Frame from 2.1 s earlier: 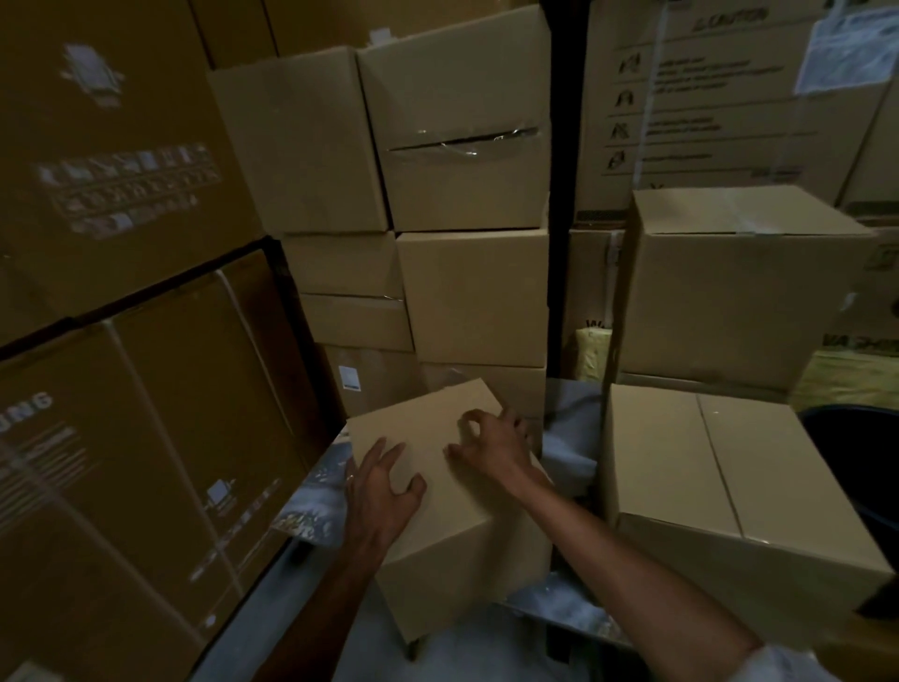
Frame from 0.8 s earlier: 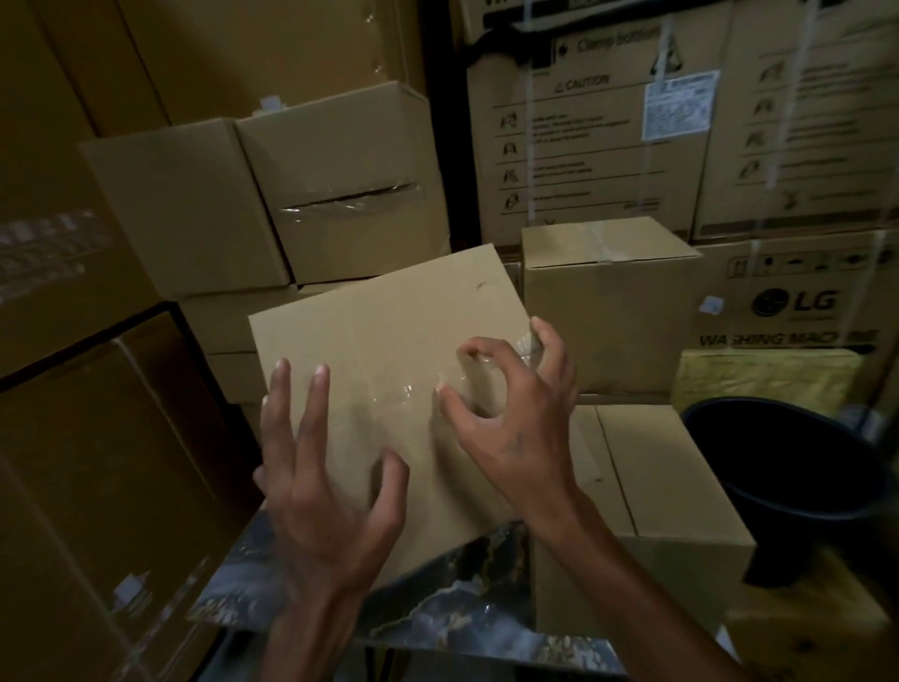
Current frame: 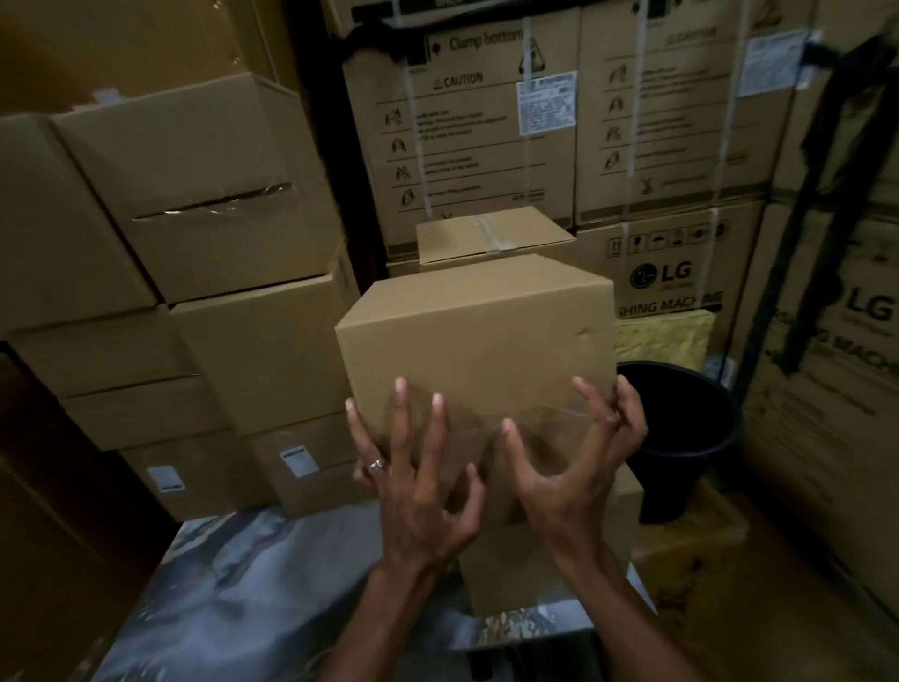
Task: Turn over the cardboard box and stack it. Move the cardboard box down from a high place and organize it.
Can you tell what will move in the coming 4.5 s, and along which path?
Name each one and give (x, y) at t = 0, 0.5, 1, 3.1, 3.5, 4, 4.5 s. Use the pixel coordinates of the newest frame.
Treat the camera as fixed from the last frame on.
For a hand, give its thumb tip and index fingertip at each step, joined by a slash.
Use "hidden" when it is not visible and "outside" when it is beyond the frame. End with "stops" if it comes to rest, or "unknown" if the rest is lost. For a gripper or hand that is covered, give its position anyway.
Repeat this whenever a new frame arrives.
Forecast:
brown cardboard box with clear tape: (480, 382) (537, 355) (542, 357) (306, 388) stops
brown cardboard box with taped seam: (204, 194) (204, 194) (204, 194) (204, 194) (204, 194) (204, 194) (219, 203)
left hand: (475, 460)/(430, 390) (519, 475)/(492, 400) (529, 486)/(495, 408) (332, 589)/(300, 536) (237, 493)/(190, 438) (184, 268)/(124, 208) (143, 145)/(81, 73)
right hand: (513, 425)/(574, 385) (557, 422)/(616, 385) (561, 426)/(620, 388) (364, 520)/(400, 494) (254, 477)/(274, 421) (182, 255)/(199, 205) (190, 148)/(204, 85)

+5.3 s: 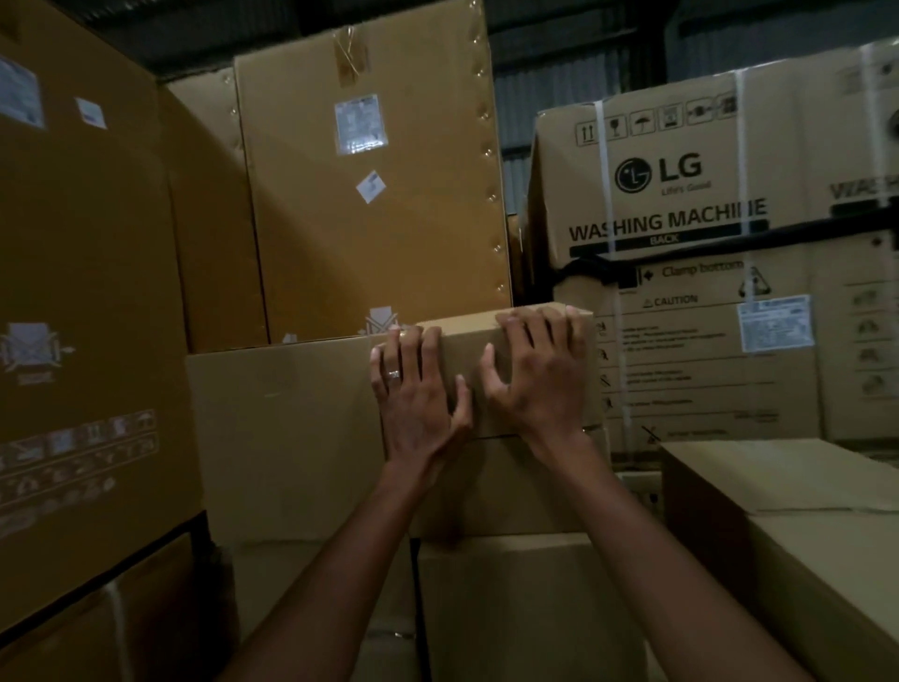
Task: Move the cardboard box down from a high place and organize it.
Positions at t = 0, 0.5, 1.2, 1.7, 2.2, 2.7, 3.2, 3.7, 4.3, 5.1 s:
brown cardboard box with taped seam: (494, 419) (488, 387) (501, 494) (539, 562) outside outside outside outside outside outside
left hand: (460, 381)/(427, 331) (442, 471)/(415, 411) (469, 441)/(416, 333) outside/(468, 576) outside outside outside outside outside outside
right hand: (490, 348)/(509, 320) (487, 479)/(526, 389) outside/(592, 602) outside/(611, 625) outside outside outside outside outside outside

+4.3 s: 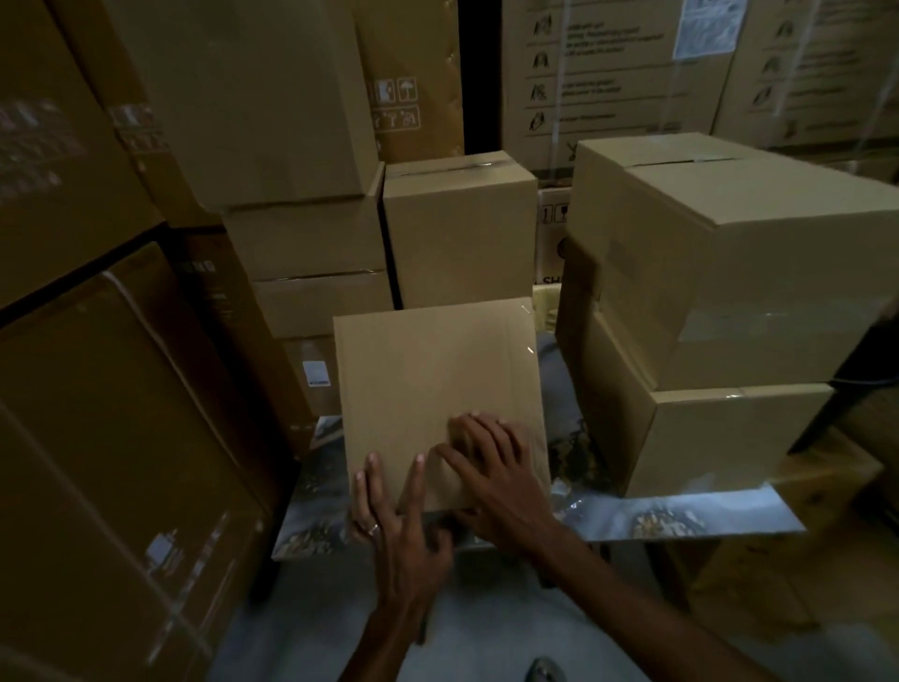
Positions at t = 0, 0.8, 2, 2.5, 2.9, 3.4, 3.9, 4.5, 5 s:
brown cardboard box with taped seam: (440, 408) (454, 429) (456, 448) (462, 441) (465, 435) (484, 437) (486, 439) (513, 428) (524, 418)
left hand: (445, 535)/(421, 459) (443, 573)/(431, 485) (454, 581)/(416, 511) (450, 581)/(409, 507) (414, 496)/(392, 437) (491, 534)/(485, 453) (387, 474)/(406, 412) (452, 491)/(474, 454) (465, 434)/(483, 402)
right hand: (441, 507)/(443, 445) (481, 550)/(457, 497) (466, 569)/(497, 506) (474, 546)/(476, 516) (443, 500)/(450, 444) (545, 420)/(529, 410) (458, 490)/(453, 444) (566, 444)/(539, 402) (537, 487)/(535, 445)

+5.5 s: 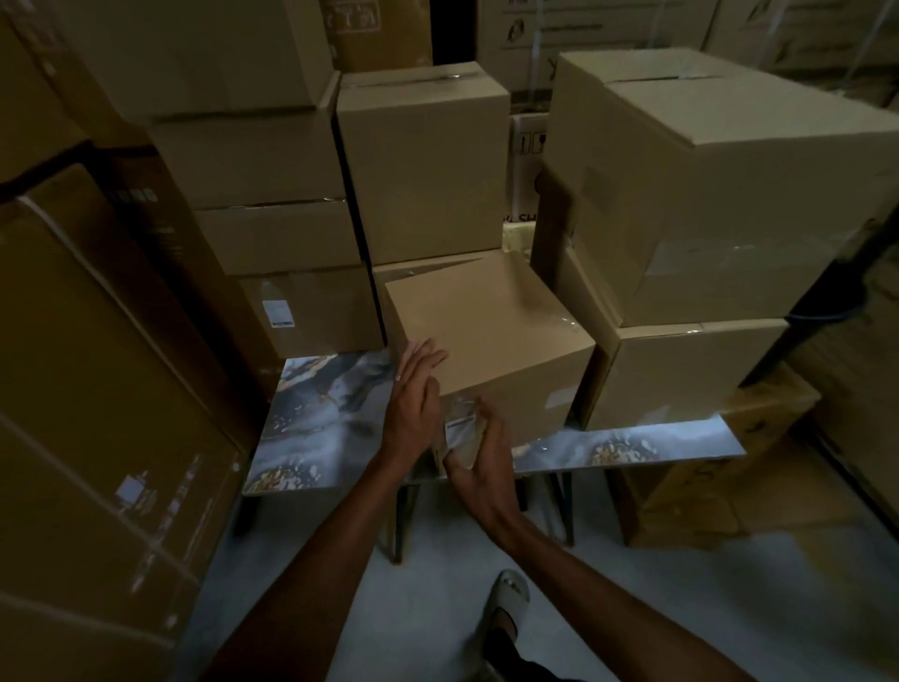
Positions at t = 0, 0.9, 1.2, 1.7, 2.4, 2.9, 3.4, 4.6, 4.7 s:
white barcode label with tape: (462, 427) (460, 439) (462, 445) (467, 481) (510, 516) (580, 501) (721, 442) outside (891, 230)
left hand: (427, 376)/(446, 358) (436, 381)/(445, 362) (436, 383)/(445, 365) (437, 386)/(444, 367) (438, 391)/(445, 371) (469, 395)/(476, 366) (608, 441)/(610, 416) (750, 362)/(747, 354) (746, 364)/(746, 355)
right hand: (448, 453)/(480, 403) (474, 431)/(474, 424) (479, 431)/(475, 430) (481, 485)/(480, 493) (509, 514)/(518, 499) (569, 490)/(596, 427) (692, 446)/(715, 407) (855, 240)/(894, 212) (844, 242)/(878, 212)

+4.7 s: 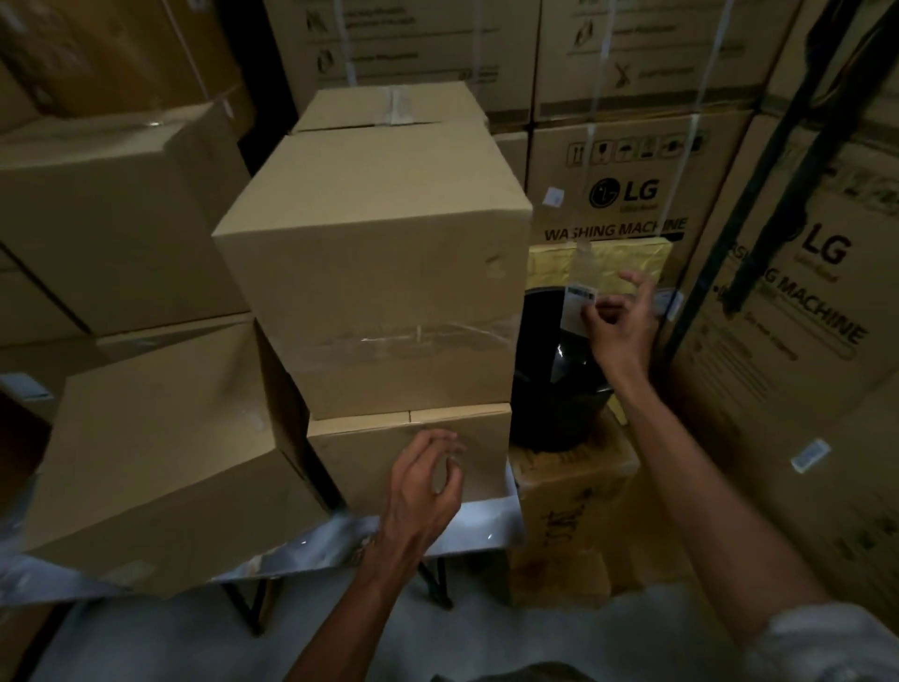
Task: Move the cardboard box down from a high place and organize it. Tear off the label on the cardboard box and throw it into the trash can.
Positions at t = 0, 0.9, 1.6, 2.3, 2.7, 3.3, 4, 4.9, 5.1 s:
brown cardboard box with taped seam: (176, 453) (176, 453) (176, 453) (182, 456) (179, 462) (37, 473) outside hidden hidden
left hand: (451, 463)/(461, 450) (395, 494)/(405, 466) (144, 490)/(160, 456) (126, 451)/(100, 414) (138, 442)/(104, 408) outside outside unknown
right hand: (590, 306)/(621, 273) (523, 388)/(520, 380) (208, 460)/(200, 455) (173, 413)/(207, 389) (147, 418)/(197, 394) outside/(81, 393) outside unknown

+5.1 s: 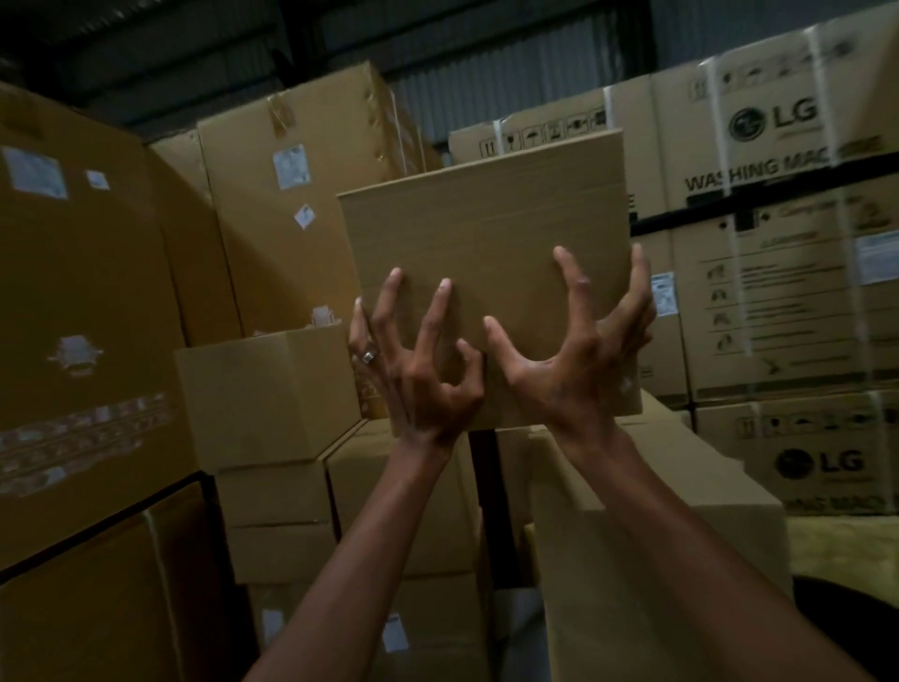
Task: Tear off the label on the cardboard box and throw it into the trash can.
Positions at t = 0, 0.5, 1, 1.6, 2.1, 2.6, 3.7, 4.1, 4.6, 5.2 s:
brown cardboard box with taped seam: (492, 281) (569, 262) (589, 295) (579, 330) (583, 354) (589, 353) (596, 346) stops
plain brown cardboard box: (407, 499) (407, 499) (407, 499) (407, 499) (407, 499) (407, 499) (407, 499) (407, 499) (327, 490) (299, 484)
left hand: (463, 340)/(443, 283) (549, 306)/(530, 251) (580, 324)/(567, 285) (571, 361)/(564, 328) (564, 393)/(558, 355) (570, 398)/(562, 356) (462, 452)/(445, 407) (395, 487)/(381, 441) (364, 485)/(362, 439) (370, 460)/(365, 431)
right hand: (492, 317)/(564, 253) (574, 299)/(636, 222) (597, 323)/(644, 260) (598, 365)/(637, 297) (615, 385)/(648, 321) (624, 381)/(656, 325) (494, 428)/(485, 399) (428, 467)/(427, 433) (396, 501)/(403, 443) (380, 469)/(400, 464)

